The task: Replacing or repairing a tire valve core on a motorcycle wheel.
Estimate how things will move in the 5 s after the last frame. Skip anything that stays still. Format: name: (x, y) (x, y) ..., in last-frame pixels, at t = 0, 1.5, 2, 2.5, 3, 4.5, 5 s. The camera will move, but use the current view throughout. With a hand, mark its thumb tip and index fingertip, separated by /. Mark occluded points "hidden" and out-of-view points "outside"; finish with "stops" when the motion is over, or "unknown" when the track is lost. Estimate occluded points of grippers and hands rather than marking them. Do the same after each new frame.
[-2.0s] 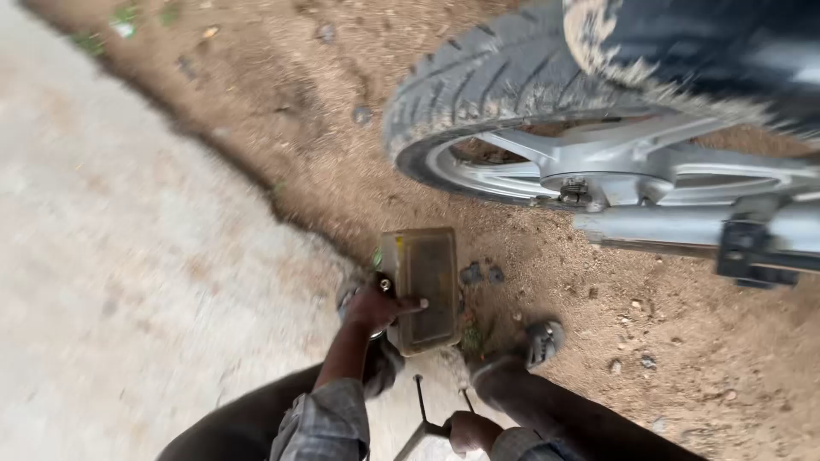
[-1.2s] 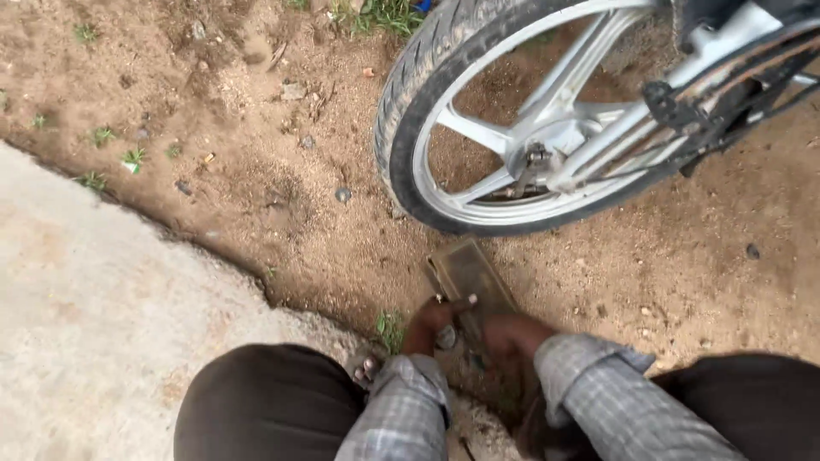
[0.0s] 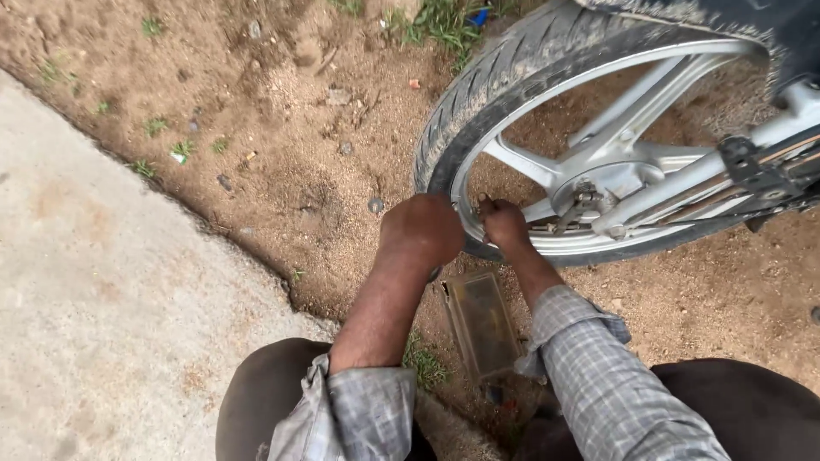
round dial tire pressure gauge: (433, 271) (420, 265) (432, 265) (486, 257) (494, 245) stops
left hand: (446, 225)/(440, 223) (433, 217)/(423, 216) (459, 223)/(440, 220) (475, 211)/(473, 228) (458, 215)/(385, 228) (482, 214)/(401, 230) (481, 215)/(403, 232)
right hand: (482, 196)/(483, 219) (476, 206)/(474, 203) (480, 214)/(475, 214) (505, 263)/(499, 268) (501, 246)/(500, 241) (505, 253)/(509, 244) (504, 258)/(510, 245)

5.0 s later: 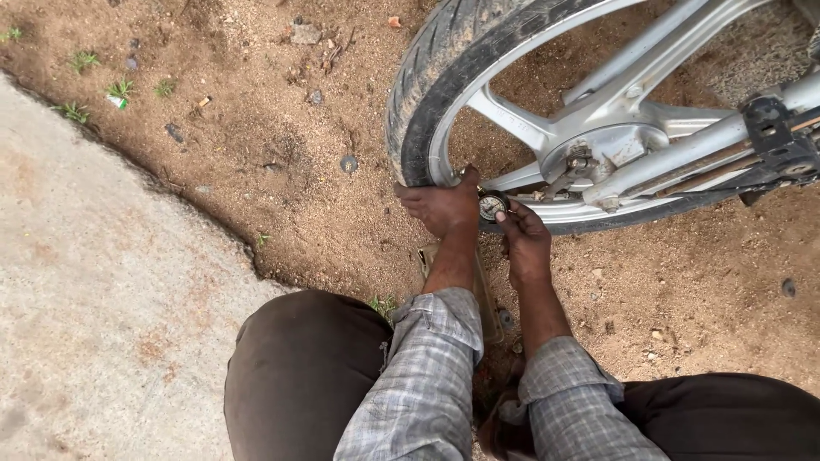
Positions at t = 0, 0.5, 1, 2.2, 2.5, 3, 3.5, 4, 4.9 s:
round dial tire pressure gauge: (492, 206) (489, 205) (467, 218) (472, 111) (455, 97) (426, 77) (419, 76) stops
left hand: (474, 170)/(390, 190) (473, 168)/(389, 189) (463, 176)/(455, 192) (481, 118)/(452, 118) (465, 114)/(434, 118) (437, 89)/(410, 92) (433, 91)/(407, 93) stops
right hand: (498, 215)/(504, 202) (496, 212)/(503, 203) (481, 219)/(477, 215) (466, 161)/(460, 157) (474, 162)/(464, 151) (473, 164)/(461, 150) (461, 159)/(463, 161) (467, 152)/(462, 154) (462, 160)/(460, 160)

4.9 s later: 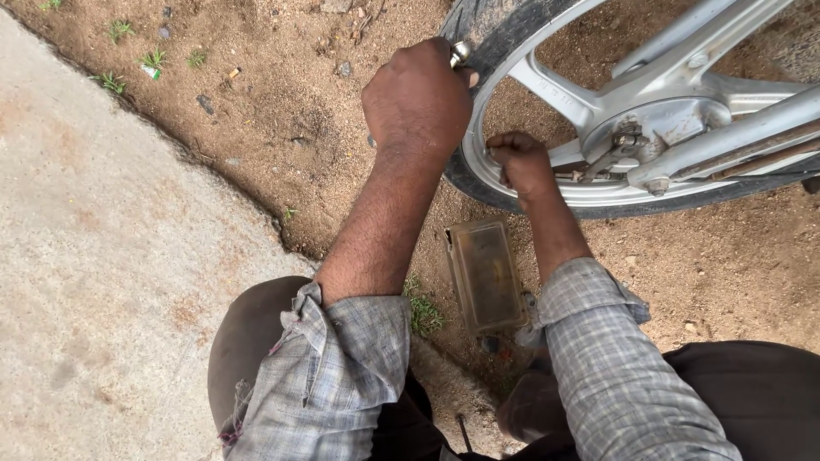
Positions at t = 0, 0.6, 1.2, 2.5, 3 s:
right hand: (493, 149)/(491, 148) (501, 153)/(490, 132) (496, 152)/(488, 139) stops

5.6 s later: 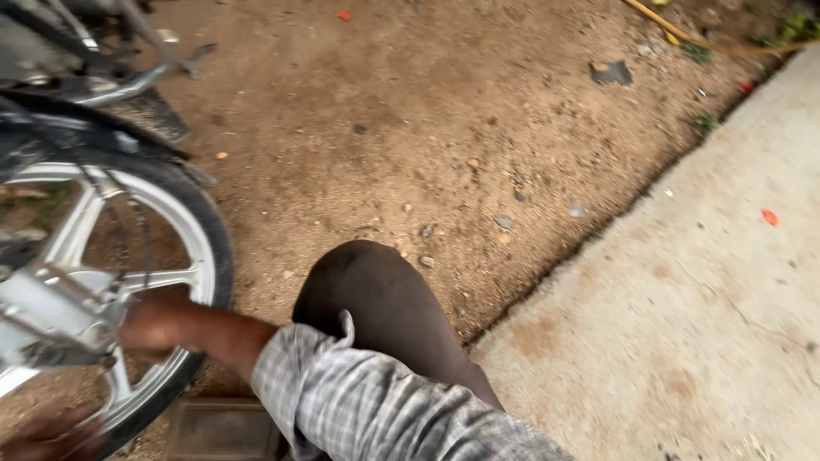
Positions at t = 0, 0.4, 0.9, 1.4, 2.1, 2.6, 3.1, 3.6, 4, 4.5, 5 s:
translucent brown plastic toolbox: (224, 432) (249, 423) (273, 414) (287, 422) (281, 431) (304, 413) (293, 419) (308, 402) (312, 397) (317, 398) (311, 395)
round dial tire pressure gauge: hidden outside outside (302, 455) outside (368, 438) outside outside outside stops
red and white glue tube: hidden hidden hidden hidden outside outside outside outside outside (214, 459) (272, 435)
left hand: (100, 445)/(133, 416) (202, 445)/(208, 437) outside/(227, 454) (279, 416)/(290, 424) (255, 454)/outside (349, 418)/(359, 421) (279, 444)/(285, 452) (311, 441)/(312, 455) (320, 438)/(320, 455) (326, 436)/(328, 445) (321, 436)/(323, 452)
right hand: (96, 330)/(104, 356) outside/(181, 436) (278, 396)/(288, 382) (266, 406)/(286, 387) (289, 382)/(290, 370) (262, 391)/(255, 388) (264, 341)/(266, 336) (325, 398)/(323, 396) (334, 402)/(338, 394) (302, 386)/(302, 382) (332, 413)/(329, 419)

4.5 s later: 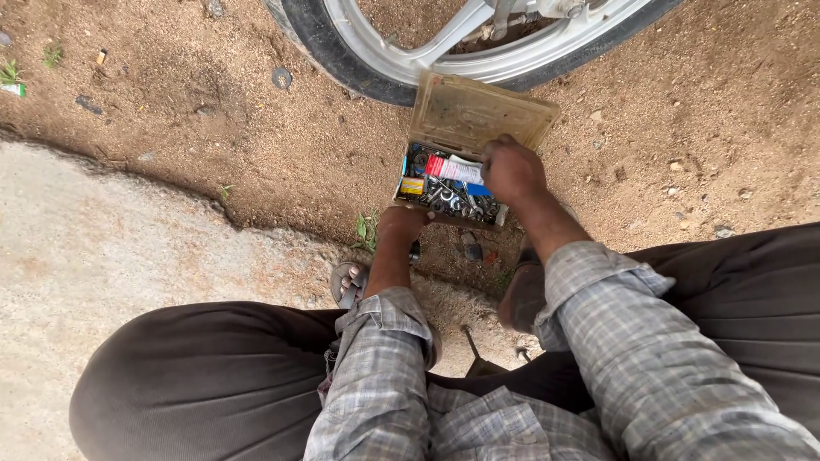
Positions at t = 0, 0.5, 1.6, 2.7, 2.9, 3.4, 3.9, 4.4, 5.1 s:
translucent brown plastic toolbox: (455, 182) (459, 176) (457, 176) (412, 188) stops
round dial tire pressure gauge: (414, 248) (417, 248) (415, 236) (294, 39) (289, 35) (286, 28) (290, 29) (297, 28) (302, 32)
left hand: (433, 216)/(420, 218) (437, 214)/(415, 220) (428, 197)/(412, 200) (310, 28)/(314, 42) (306, 28)/(316, 47) (298, 26)/(305, 45) (300, 31)/(306, 43) (308, 33)/(321, 51) (308, 32)/(312, 40)
right hand: (484, 171)/(486, 167) (471, 216)/(457, 213) (450, 198)/(454, 199) (410, 53)/(403, 38) (413, 46)/(411, 35) (432, 49)/(429, 46) (433, 61)/(421, 39) (423, 52)/(414, 37) (422, 41)/(414, 34)

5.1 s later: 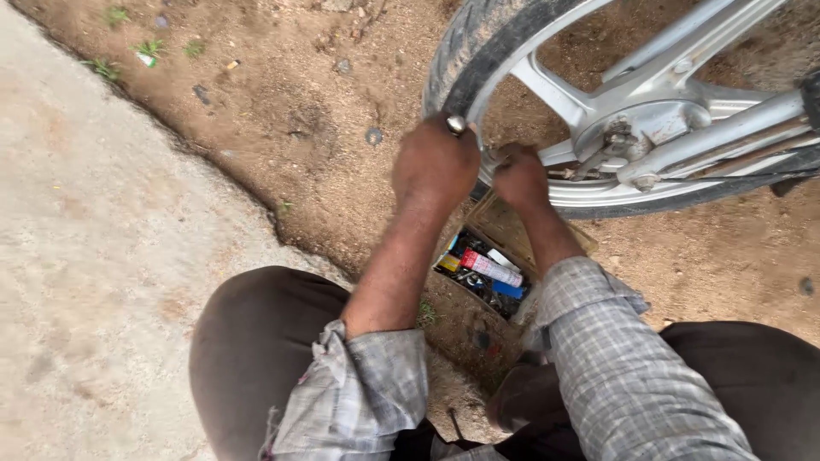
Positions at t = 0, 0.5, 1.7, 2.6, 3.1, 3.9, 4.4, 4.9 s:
round dial tire pressure gauge: (456, 125) (480, 136) (469, 140) (462, 138) (460, 136) (459, 141) (456, 141) (451, 138)
small metal valve core tool: (497, 163) hidden hidden (484, 146) stops
left hand: (466, 129)/(455, 131) (488, 141)/(474, 142) (481, 147)/(461, 151) (469, 146)/(456, 144) (467, 144)/(453, 141) (467, 148)/(458, 143) (466, 146)/(452, 144) (458, 144)/(448, 148)
right hand: (505, 154)/(499, 147) (503, 128)/(506, 128) (489, 131)/(492, 153) (484, 129)/(484, 154) (484, 133)/(486, 154) stops

